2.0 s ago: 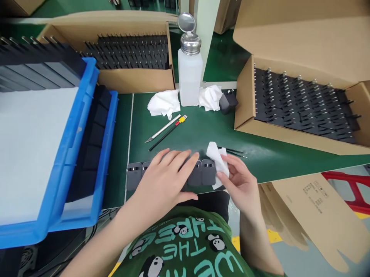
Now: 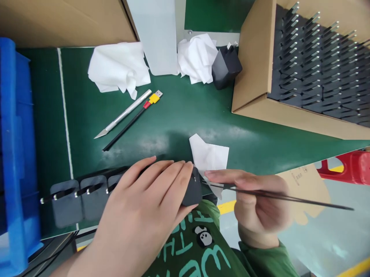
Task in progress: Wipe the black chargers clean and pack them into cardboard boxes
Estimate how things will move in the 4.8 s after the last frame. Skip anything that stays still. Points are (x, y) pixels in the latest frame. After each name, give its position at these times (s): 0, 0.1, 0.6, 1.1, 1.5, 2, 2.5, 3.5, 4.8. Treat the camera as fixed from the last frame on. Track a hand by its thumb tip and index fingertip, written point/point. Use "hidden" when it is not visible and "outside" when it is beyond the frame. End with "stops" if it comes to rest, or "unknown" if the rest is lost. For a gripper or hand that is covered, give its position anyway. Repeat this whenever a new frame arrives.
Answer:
black tweezers: (277, 196) (272, 199) (271, 202) (272, 206) (274, 210) (274, 211) (273, 227) (267, 227) (261, 226)
right hand: (237, 195)/(240, 184) (233, 196)/(234, 187) (230, 197)/(228, 189) (230, 197)/(228, 190) (224, 198)/(225, 189) (224, 197)/(225, 189) (219, 203)/(217, 192) (224, 206)/(226, 198) (224, 203)/(215, 195)

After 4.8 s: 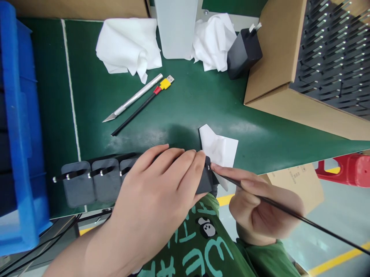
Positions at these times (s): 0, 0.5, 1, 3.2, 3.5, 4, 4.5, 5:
black tweezers: (289, 212) (293, 219) (297, 224) (271, 225) (230, 221) (232, 222) (285, 222) (278, 211)
row of black chargers: (136, 178) (136, 178) (137, 179) (144, 179) (143, 179) (142, 178) (148, 177) (161, 174)
left hand: (203, 179)/(202, 157) (200, 179)/(202, 156) (202, 179)/(202, 156) (204, 182)/(203, 156) (205, 182)/(203, 156) (204, 181)/(203, 156) (201, 184)/(214, 178) (201, 188)/(210, 180)

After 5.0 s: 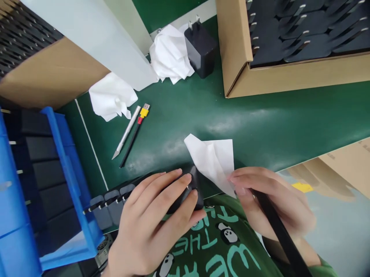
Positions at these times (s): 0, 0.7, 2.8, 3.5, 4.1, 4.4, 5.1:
black tweezers: (279, 229) (275, 227) hidden (226, 254) (193, 262) (193, 259) (195, 259)
left hand: (193, 204)/(195, 196) (196, 206)/(195, 194) (175, 207)/(173, 199) (154, 215)/(150, 216) (156, 217)/(155, 214) stops

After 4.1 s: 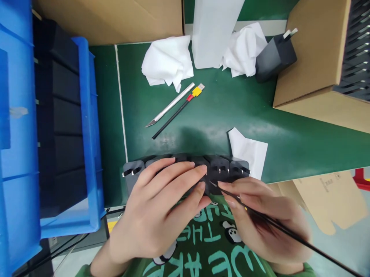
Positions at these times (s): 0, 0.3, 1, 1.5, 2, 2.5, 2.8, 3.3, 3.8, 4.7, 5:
black tweezers: (286, 229) (284, 229) (283, 229) (282, 223) (263, 230) (239, 239) (233, 227) (232, 228) (231, 228) (229, 226) (243, 230)
left hand: (202, 194)/(203, 191) (202, 194)/(203, 189) (201, 195)/(204, 190) (203, 195)/(203, 190) (171, 201)/(146, 213) (173, 193)/(146, 161) (172, 192)/(148, 161) (173, 191)/(148, 162) (173, 191)/(150, 161) (172, 189)/(147, 161) (172, 196)/(128, 157)
right hand: (229, 193)/(227, 201) (227, 191)/(220, 192) (229, 196)/(221, 197) (225, 196)/(238, 200) unknown

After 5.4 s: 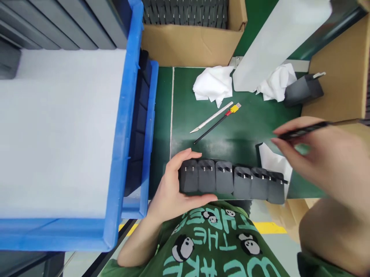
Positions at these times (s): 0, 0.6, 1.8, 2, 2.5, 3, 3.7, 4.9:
white wiping cloth: (275, 162) (273, 163) outside outside outside outside outside outside
black tweezers: (262, 163) (236, 125) stops
row of black chargers: (232, 180) (223, 177) (229, 179) (229, 178) (227, 175) (226, 173) (232, 181) (232, 181)
left hand: (212, 197)/(189, 150) (204, 185)/(186, 146) (201, 183)/(189, 144) (201, 184)/(188, 144) (199, 181)/(188, 142) (198, 180)/(187, 142) (208, 188)/(191, 146) (209, 189)/(193, 148)

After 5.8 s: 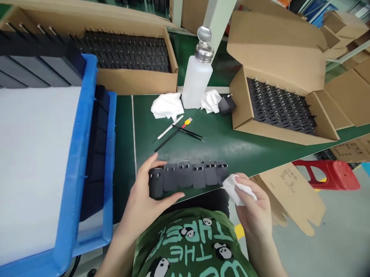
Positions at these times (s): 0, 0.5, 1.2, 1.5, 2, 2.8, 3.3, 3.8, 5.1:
white wiping cloth: (236, 189) (230, 184) (221, 190) (174, 187) (182, 183) (158, 197) (151, 199) (163, 198) (241, 142)
left hand: (178, 189)/(155, 154) (197, 188)/(201, 159) (184, 200)/(157, 154) (173, 187)/(162, 156) (164, 191)/(142, 162) (159, 190)/(153, 167) (154, 188)/(153, 168) (160, 189)/(154, 168) (187, 186)/(151, 148)
right hand: (238, 186)/(237, 181) (236, 187)/(224, 169) (229, 192)/(214, 175) (183, 203)/(170, 192) (186, 191)/(175, 176) (163, 201)/(158, 181) (155, 203)/(146, 187) (170, 198)/(160, 181) (226, 143)/(223, 135)

